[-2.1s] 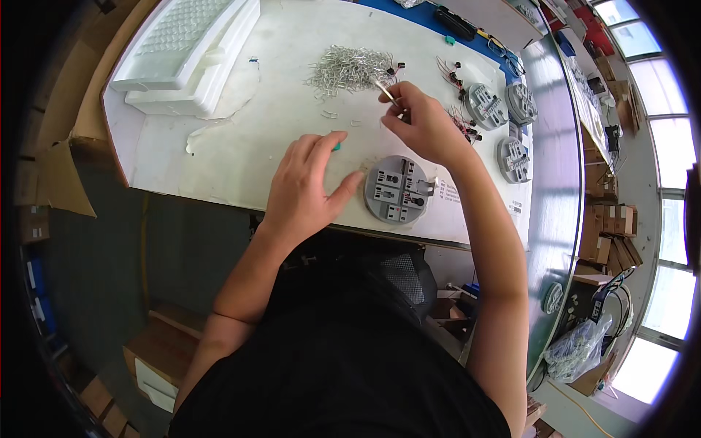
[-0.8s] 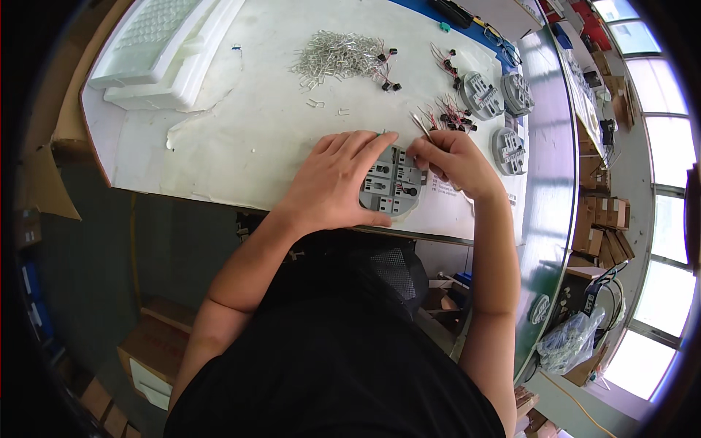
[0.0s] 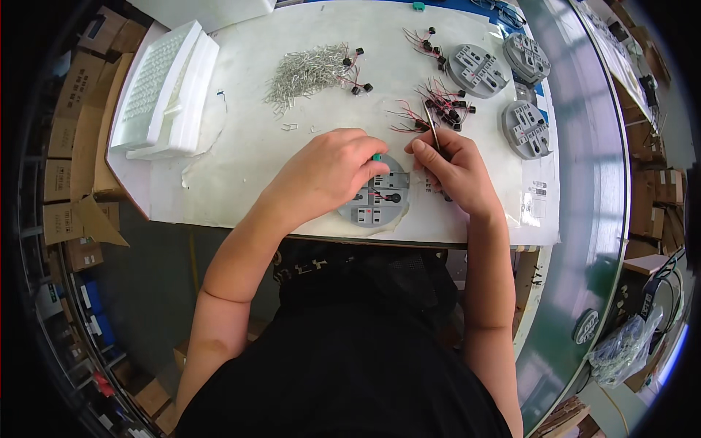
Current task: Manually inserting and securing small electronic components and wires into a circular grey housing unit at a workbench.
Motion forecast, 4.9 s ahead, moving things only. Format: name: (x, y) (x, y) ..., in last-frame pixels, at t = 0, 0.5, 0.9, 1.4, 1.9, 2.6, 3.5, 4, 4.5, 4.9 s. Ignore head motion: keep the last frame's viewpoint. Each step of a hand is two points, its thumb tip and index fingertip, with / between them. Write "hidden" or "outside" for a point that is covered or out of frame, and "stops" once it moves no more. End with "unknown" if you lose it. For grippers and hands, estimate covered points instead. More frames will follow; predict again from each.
round grey housing: (375, 193) (382, 193) (355, 178) (363, 183) (361, 183) (360, 182) (359, 183) (360, 184) (371, 178) (567, 139)
metal tweezers: (436, 140) (456, 158) (467, 175) (379, 190) (371, 188) (370, 186) (363, 183) (364, 185) hidden hidden
small green plastic tool: (376, 158) hidden hidden hidden hidden hidden hidden hidden hidden (333, 169)
left hand: (384, 171)/(380, 155) (394, 207)/(392, 150) (381, 220)/(358, 149) (367, 226)/(347, 145) (368, 226)/(347, 146) (369, 228)/(346, 143) (370, 227)/(347, 144) (369, 228)/(348, 146) (340, 193)/(344, 162) (329, 174)/(339, 161)
right hand: (413, 142)/(409, 151) (464, 116)/(429, 144) (473, 132)/(448, 168) (384, 190)/(413, 202) (379, 190)/(411, 203) (374, 186)/(400, 205) (368, 182)/(398, 200) (373, 186)/(407, 205) (357, 235)/(367, 199) (591, 150)/(596, 142)

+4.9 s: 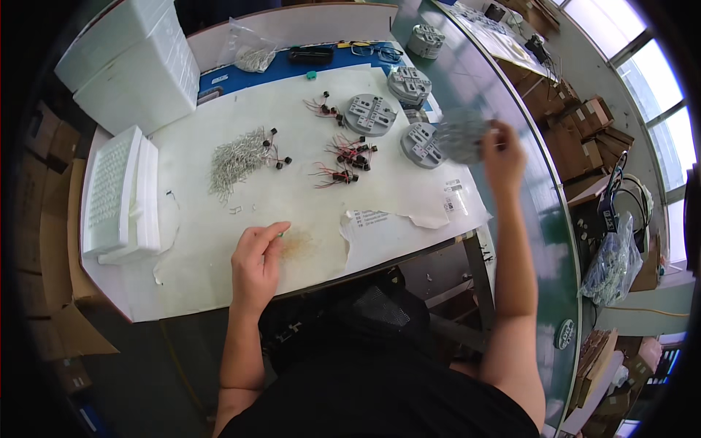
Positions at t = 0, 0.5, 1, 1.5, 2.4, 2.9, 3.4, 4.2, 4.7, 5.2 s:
round grey housing: (462, 137) (457, 221) stops
round grey housing: (423, 145) (423, 145) (319, 242) (312, 245) (309, 243) (309, 243) (317, 238) stops
metal tweezers: hidden hidden (355, 205) (402, 164) (367, 224) (370, 228) (345, 238) (340, 239) (350, 226) (356, 230)
small green plastic tool: (280, 234) (276, 243) hidden hidden hidden (301, 246) (303, 235) (307, 219) stops
small black component with red wires: hidden hidden hidden hidden (330, 236) (331, 233) hidden hidden (344, 239) (344, 240)
left hand: (279, 240)/(283, 226) (279, 247)/(278, 230) (328, 266)/(300, 210) (327, 264)/(303, 213) (319, 252)/(311, 243) (319, 247)/(314, 246) (318, 252)/(310, 250) (324, 242)/(307, 213) stops
right hand: (489, 134)/(492, 126) (465, 142)/(470, 157) (360, 213)/(371, 210) (386, 166)/(387, 159) (333, 243)/(334, 229) (332, 242)/(333, 228) (346, 244)/(346, 237) (352, 242)/(354, 238) (351, 241)/(345, 231) (354, 242)/(348, 233)

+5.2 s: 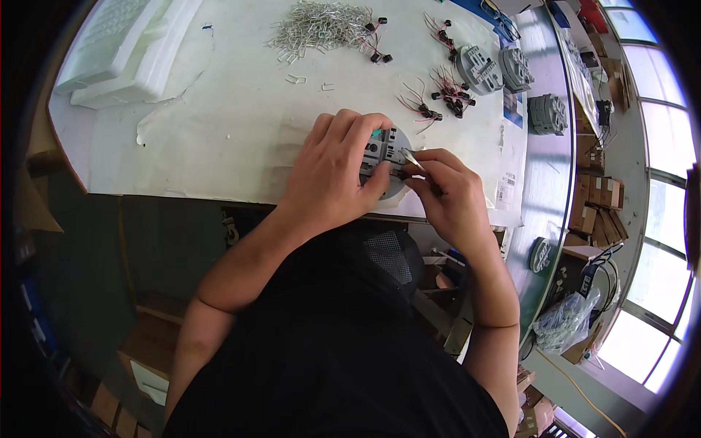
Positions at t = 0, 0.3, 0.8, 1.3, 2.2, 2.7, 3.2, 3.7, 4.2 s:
stack of round grey housings: (547, 114) (547, 114) (547, 114) (547, 114) (547, 114) (547, 114) (547, 114) (547, 114) (550, 177)
metal tweezers: (422, 171) (402, 174) (480, 186) (459, 152) (426, 104) (421, 107) (420, 105) hidden hidden
small green plastic tool: (376, 134) (376, 132) (379, 131) (372, 124) (361, 113) (360, 115) (358, 113) (352, 123) (346, 132)
small U-shaped metal clip: (326, 87) (326, 87) (326, 87) (326, 87) (407, 135) (400, 134) hidden hidden hidden
left hand: (381, 166)/(386, 125) (381, 167)/(385, 125) (383, 168)/(386, 126) (370, 172)/(373, 137) (376, 194)/(375, 115) (377, 193)/(373, 117) (376, 195)/(372, 115) (374, 196)/(373, 116) (364, 169)/(359, 118)
right hand: (413, 181)/(412, 169) (409, 181)/(407, 171) (467, 155)/(442, 183) (395, 84)/(389, 102) (408, 125)/(413, 129) (404, 128)/(414, 133) (397, 131)/(414, 136) (495, 149)/(503, 143) (525, 180)/(555, 175)

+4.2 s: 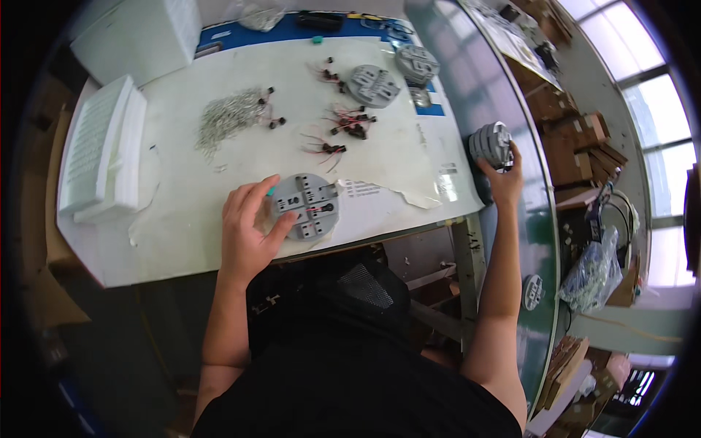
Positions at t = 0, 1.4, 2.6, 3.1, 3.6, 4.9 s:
round grey housing: (305, 206) (313, 209) stops
stack of round grey housings: (491, 146) (425, 113) stops
metal tweezers: hidden (350, 193) (350, 189) (323, 141) (337, 152) (375, 163)
small green plastic tool: (271, 193) (308, 162) (291, 168) (293, 175) (296, 177) (308, 182)
small black component with red wires: (328, 208) (336, 208) stops
left hand: (297, 216)/(276, 177) (295, 178)/(300, 172) (304, 177)/(306, 172) (304, 179)/(308, 170) (307, 180)/(310, 170) (312, 190)/(307, 177)
right hand: (479, 161)/(508, 142) (326, 214)/(343, 182) (328, 210)/(344, 179) (322, 173)/(333, 174) (322, 178)/(336, 177) (352, 161)/(347, 171)

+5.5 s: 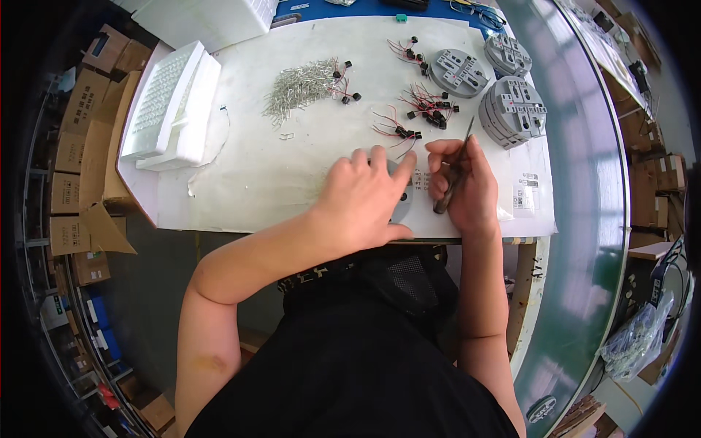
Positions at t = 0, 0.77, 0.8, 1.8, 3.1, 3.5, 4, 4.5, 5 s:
round grey housing: (383, 192) (380, 184) (379, 185) (383, 185) (383, 187) (384, 183) (543, 138) (607, 214) (607, 214)
round grey housing: (519, 106) (519, 106) (519, 106) (519, 106) (519, 106) (519, 106) (519, 106) (519, 106) (422, 164)
metal tweezers: (458, 164) (385, 187) (385, 187) (374, 189) (364, 190) (375, 187) hidden hidden hidden
left hand: (391, 215)/(398, 156) (371, 227)/(349, 150) (371, 227)/(350, 150) (377, 228)/(350, 148) (375, 228)/(353, 149) (369, 224)/(351, 148) (336, 183)/(345, 171) (331, 183)/(335, 173) (342, 196)/(324, 150)
right hand: (468, 136)/(431, 148) (391, 191)/(418, 205) (390, 192)/(417, 205) (381, 194)/(405, 202) (378, 194)/(394, 197) (392, 193)/(407, 192) (534, 163)/(562, 136) (582, 139)/(582, 159) (466, 161)/(470, 172)

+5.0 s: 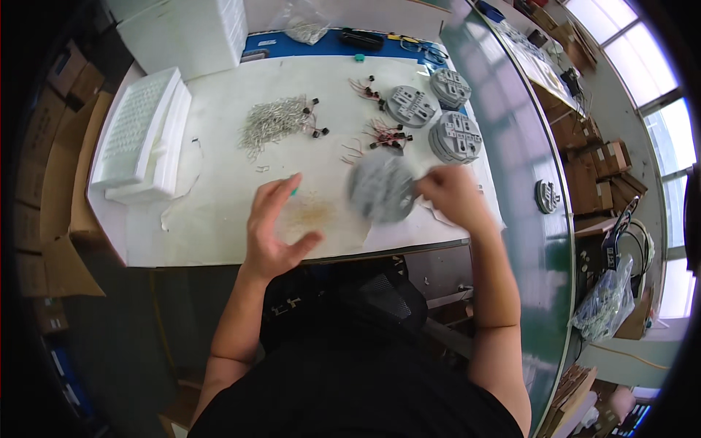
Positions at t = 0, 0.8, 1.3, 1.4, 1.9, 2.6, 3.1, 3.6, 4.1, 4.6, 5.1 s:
round grey housing: (382, 187) (339, 223) (336, 225) (336, 225) (343, 222) (347, 223) (345, 222) (340, 206) (344, 218) (327, 196) (339, 209)
metal tweezers: hidden (422, 181) (406, 208) (409, 211) (387, 223) (380, 238) (402, 212) (325, 175) (273, 151) (365, 147) (362, 153)
small green plastic tool: (294, 192) (318, 197) (335, 200) (338, 200) hidden hidden hidden hidden hidden (302, 175) (315, 184)
small black component with red wires: hidden (385, 186) (363, 213) (363, 215) (363, 226) hidden hidden (361, 208) (354, 206) (346, 205) (360, 212)
left hand: (320, 221)/(302, 180) (339, 209)/(330, 170) (353, 229)/(348, 211) (349, 226)/(347, 211) (340, 234)/(335, 234) (349, 227)/(340, 194) (356, 232)/(339, 187) (358, 233)/(335, 171) (364, 237)/(340, 191) (331, 226)/(315, 177) (343, 235)/(324, 182)
right hand: (419, 181)/(423, 189) (384, 194)/(386, 183) (361, 223)/(360, 206) (362, 226)/(360, 209) (374, 231)/(368, 221) (378, 233)/(371, 222) (396, 194)/(373, 215) (280, 161)/(283, 151) (288, 161)/(290, 158) (348, 176)/(355, 168) (350, 182)/(359, 167)

